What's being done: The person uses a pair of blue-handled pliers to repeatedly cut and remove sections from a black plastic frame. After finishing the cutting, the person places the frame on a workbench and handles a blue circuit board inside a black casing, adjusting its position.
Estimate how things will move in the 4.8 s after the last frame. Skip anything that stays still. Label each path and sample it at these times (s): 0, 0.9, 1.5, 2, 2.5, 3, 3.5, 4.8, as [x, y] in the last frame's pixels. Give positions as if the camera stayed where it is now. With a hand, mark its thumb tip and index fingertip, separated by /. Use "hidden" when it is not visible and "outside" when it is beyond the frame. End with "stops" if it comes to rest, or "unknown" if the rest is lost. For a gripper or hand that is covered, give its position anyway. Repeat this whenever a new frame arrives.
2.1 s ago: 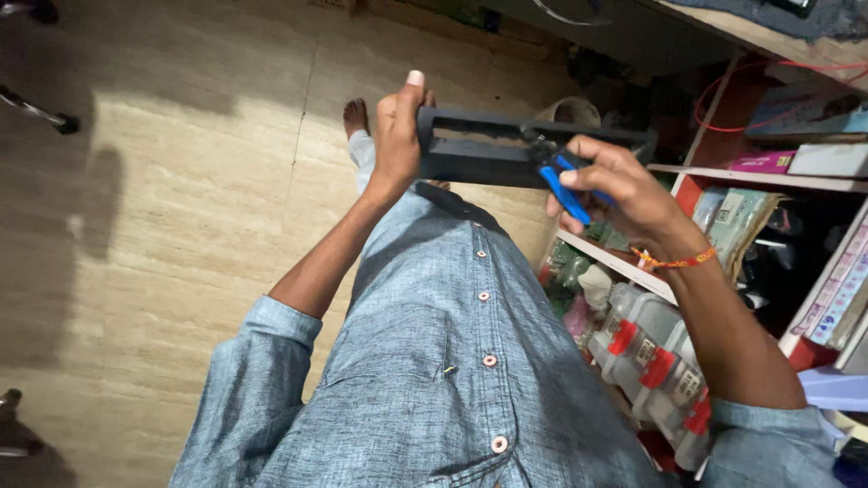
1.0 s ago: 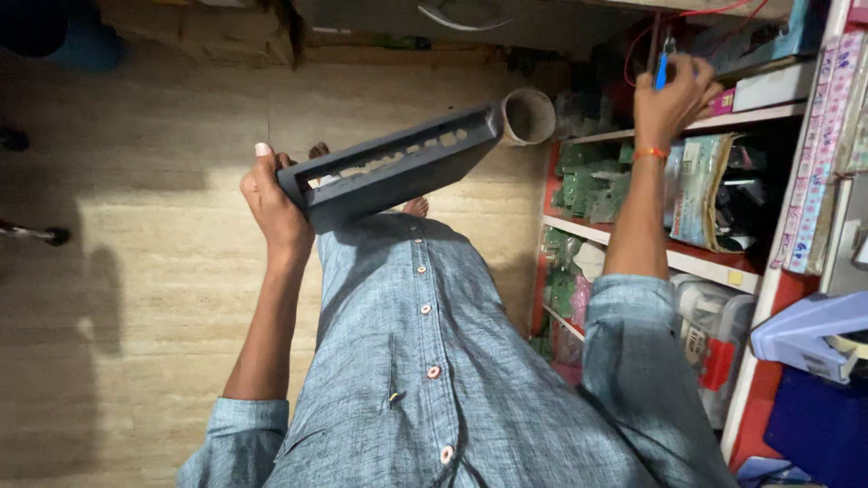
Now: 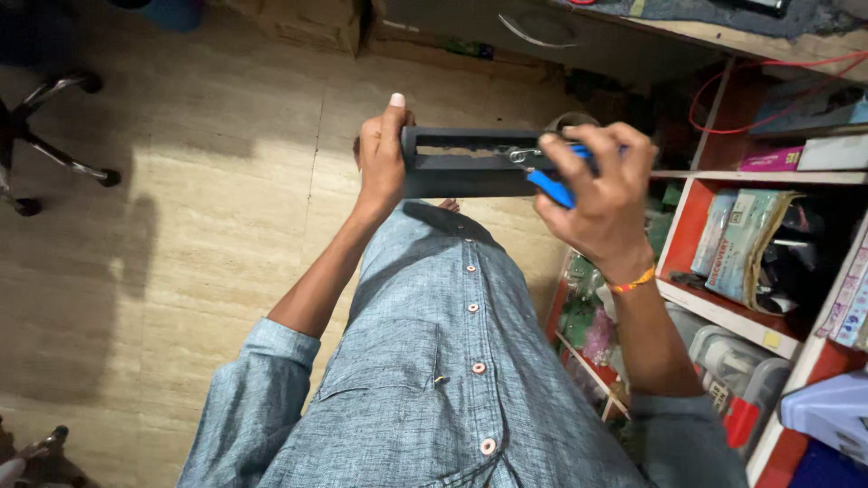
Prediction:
black plastic frame: [505, 163] [496, 168] [499, 170] [491, 182] [490, 175] [503, 148] [523, 153] [488, 153]
blue-handled pliers: [549, 168] [513, 165] [522, 167] [521, 179] [517, 178] [511, 186] [522, 199] [545, 160]
left hand: [394, 99]/[396, 147] [394, 101]/[392, 146] [403, 105]/[399, 152] [399, 106]/[401, 152] [397, 109]/[401, 154] [395, 117]/[400, 159] [382, 114]/[397, 148] [370, 98]/[375, 143]
right hand: [542, 189]/[546, 142] [531, 170]/[505, 142] [532, 179]/[520, 141] [524, 197]/[525, 152] [515, 198]/[530, 161] [511, 185]/[506, 175] [550, 191]/[508, 199] [552, 182]/[548, 132]

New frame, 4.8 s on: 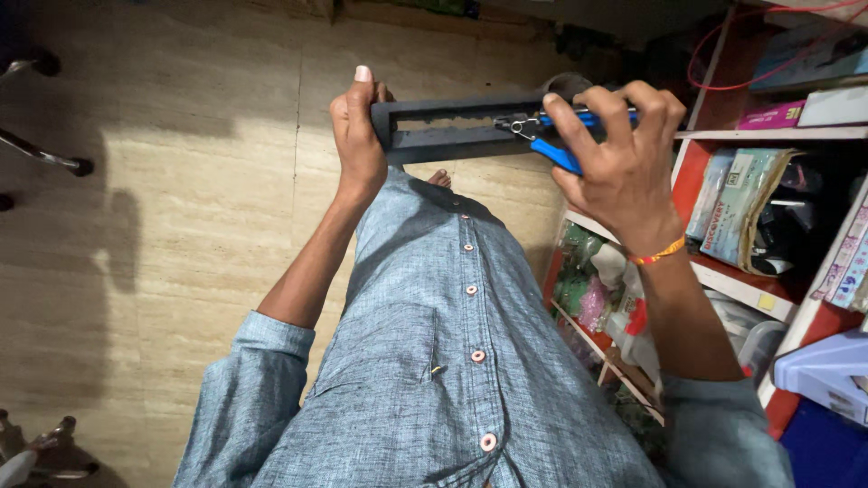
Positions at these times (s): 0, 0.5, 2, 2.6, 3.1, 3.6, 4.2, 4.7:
black plastic frame: [488, 129] [501, 124] [514, 128] [515, 138] [518, 137] [516, 145] [520, 126] [507, 109]
blue-handled pliers: [551, 136] [541, 121] [570, 140] [561, 139] [563, 137] [563, 148] [557, 130] [540, 126]
left hand: [358, 71]/[366, 121] [367, 68]/[373, 120] [376, 71]/[380, 123] [390, 69]/[390, 124] [394, 74]/[389, 128] [398, 75]/[392, 125] [409, 86]/[407, 139] [404, 86]/[405, 136]
right hand: [556, 159]/[555, 106] [575, 123]/[541, 104] [572, 154]/[596, 127] [569, 150]/[570, 130] [557, 155]/[573, 122] [553, 158]/[569, 134] [532, 152]/[574, 104] [513, 140]/[550, 117]

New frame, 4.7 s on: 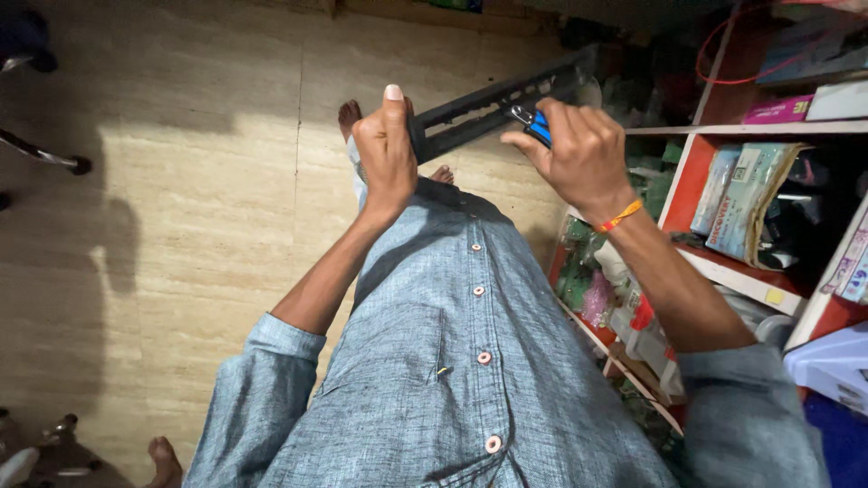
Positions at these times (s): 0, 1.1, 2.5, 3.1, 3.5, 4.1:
black plastic frame: [499, 108] [508, 142] [501, 150] [495, 157] [495, 156] [493, 167]
blue-handled pliers: [534, 123] [589, 136] [572, 138] [549, 139] [563, 138] [557, 156]
left hand: [394, 92]/[399, 141] [371, 84]/[371, 133] [374, 79]/[381, 132] [396, 72]/[393, 120] [400, 76]/[403, 126] [401, 81]/[392, 128]
right hand: [508, 139]/[545, 114] [594, 148]/[602, 108] [577, 133]/[570, 101] [570, 109]/[555, 96] [579, 134]/[577, 113] [578, 146]/[550, 130]

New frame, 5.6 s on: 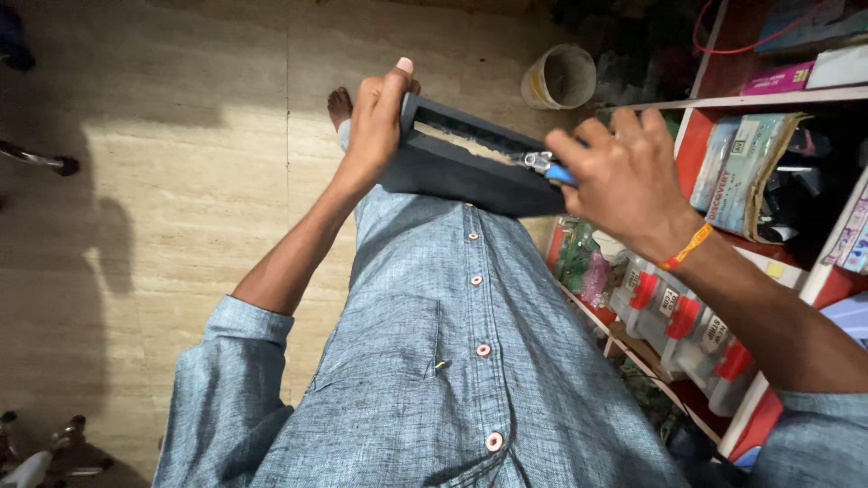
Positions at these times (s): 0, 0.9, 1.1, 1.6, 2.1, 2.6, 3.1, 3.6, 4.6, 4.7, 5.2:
black plastic frame: [486, 160] [496, 136] [497, 137] [495, 144] [488, 120] [486, 134] [495, 141] [488, 149] [486, 151] stops
blue-handled pliers: [551, 167] [744, 84] [677, 100] [560, 126] [645, 111] [721, 136] [597, 143] [563, 134] [560, 134] [560, 137] [559, 151]
left hand: [405, 63]/[399, 115] [358, 59]/[361, 115] [360, 57]/[362, 110] [368, 59]/[366, 112] [385, 79]/[380, 129] [352, 60]/[354, 113] [361, 53]/[357, 105] [370, 57]/[369, 108] [384, 60]/[380, 109] stops
right hand: [569, 176]/[567, 147] [722, 117]/[775, 70] [672, 130]/[709, 90] [579, 129]/[564, 120] [629, 132]/[664, 93] [767, 124]/[736, 94] [595, 162]/[615, 118] [589, 139]/[553, 122] [571, 159]/[576, 105] [573, 165]/[581, 113] [560, 170]/[572, 132]

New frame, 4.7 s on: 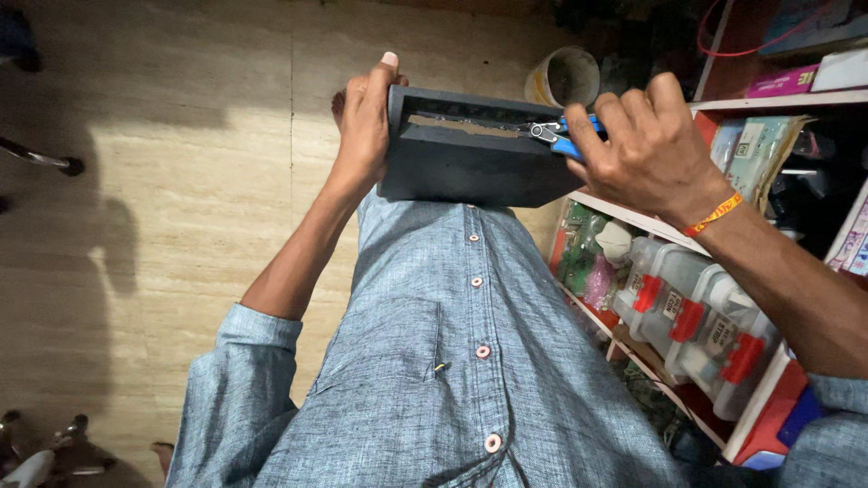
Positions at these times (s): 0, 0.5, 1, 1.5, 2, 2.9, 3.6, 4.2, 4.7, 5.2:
left hand: [388, 57]/[384, 106] [388, 55]/[387, 105] [390, 62]/[385, 117] [388, 63]/[380, 115] [386, 65]/[389, 113] [385, 70]/[380, 121] [387, 71]/[379, 122] [391, 76]/[384, 128] [380, 77]/[380, 124] [382, 76]/[375, 124]
right hand: [576, 162]/[584, 110] [563, 167]/[575, 128] [566, 156]/[563, 118] [576, 119]/[566, 95] [563, 144]/[562, 106] [567, 139]/[572, 116] [574, 127]/[554, 107] [558, 158]/[572, 139] [569, 142]/[581, 109] [566, 130]/[562, 111]

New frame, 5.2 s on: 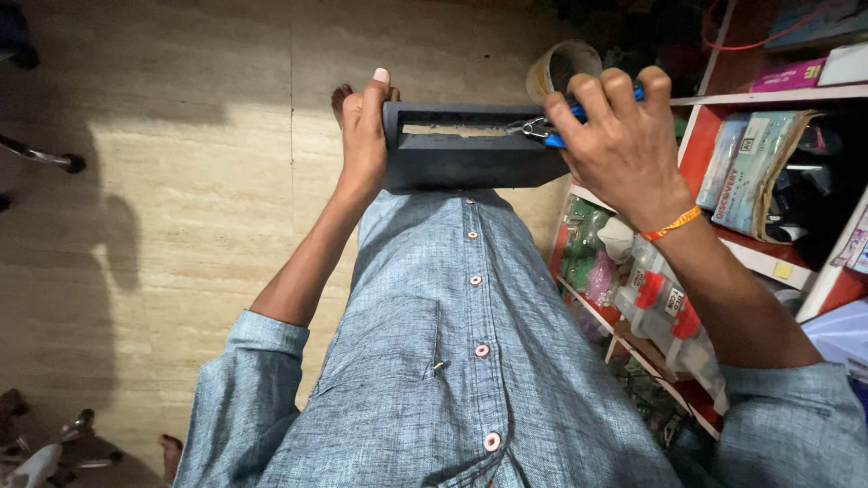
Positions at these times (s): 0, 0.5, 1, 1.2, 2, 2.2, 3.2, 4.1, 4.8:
blue-handled pliers: [553, 130] [547, 129] [538, 143] [549, 142] [548, 133] [543, 132] [550, 145] [540, 141] [538, 131]
left hand: [379, 73]/[374, 122] [387, 75]/[384, 123] [384, 75]/[381, 124] [379, 79]/[378, 127] [378, 76]/[376, 121] [384, 75]/[381, 121] [391, 77]/[391, 123] [397, 75]/[395, 119] [395, 72]/[410, 99]
right hand: [567, 125]/[562, 106] [552, 138]/[552, 102] [550, 160]/[564, 132] [544, 159]/[555, 144] [555, 142]/[553, 106] [549, 140]/[545, 104] [545, 162]/[545, 119] [563, 160]/[534, 110] [548, 149]/[540, 107]

